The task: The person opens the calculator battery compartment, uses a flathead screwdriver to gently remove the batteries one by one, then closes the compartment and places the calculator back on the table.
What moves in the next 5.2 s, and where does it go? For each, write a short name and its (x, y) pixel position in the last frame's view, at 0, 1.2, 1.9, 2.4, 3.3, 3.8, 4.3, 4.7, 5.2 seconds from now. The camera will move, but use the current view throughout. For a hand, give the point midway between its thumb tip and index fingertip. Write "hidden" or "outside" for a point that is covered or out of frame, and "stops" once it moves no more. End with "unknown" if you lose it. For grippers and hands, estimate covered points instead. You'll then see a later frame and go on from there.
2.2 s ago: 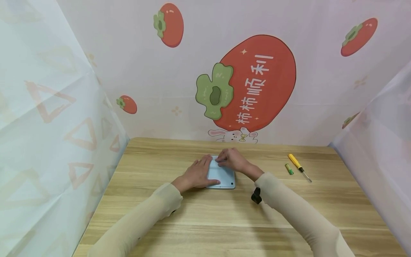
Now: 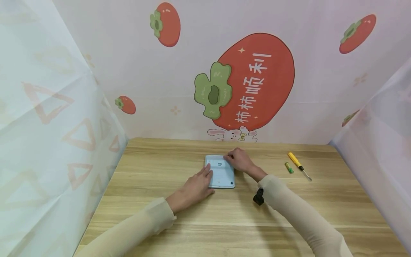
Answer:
light blue calculator: (220, 171) (217, 171) (214, 168) (212, 163) (218, 161) (219, 164) (223, 166) (225, 167) (225, 169)
left hand: (210, 182) (210, 180) (206, 175) (203, 172) (214, 171) (212, 172) (212, 170) (213, 174) (213, 178)
right hand: (222, 159) (223, 157) (222, 152) (219, 149) (222, 148) (223, 146) (221, 148) (218, 150) (214, 152)

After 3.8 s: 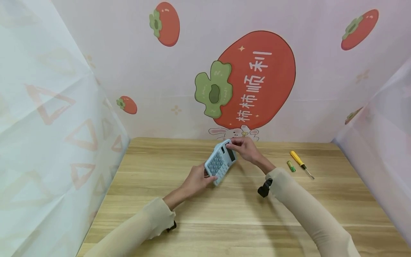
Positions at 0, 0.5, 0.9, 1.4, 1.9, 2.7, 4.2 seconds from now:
left hand: (214, 171) (214, 170) (214, 173) (214, 177) (211, 176) (209, 176) (208, 181)
right hand: (224, 145) (222, 147) (219, 150) (216, 151) (211, 153) (209, 154) (207, 155)

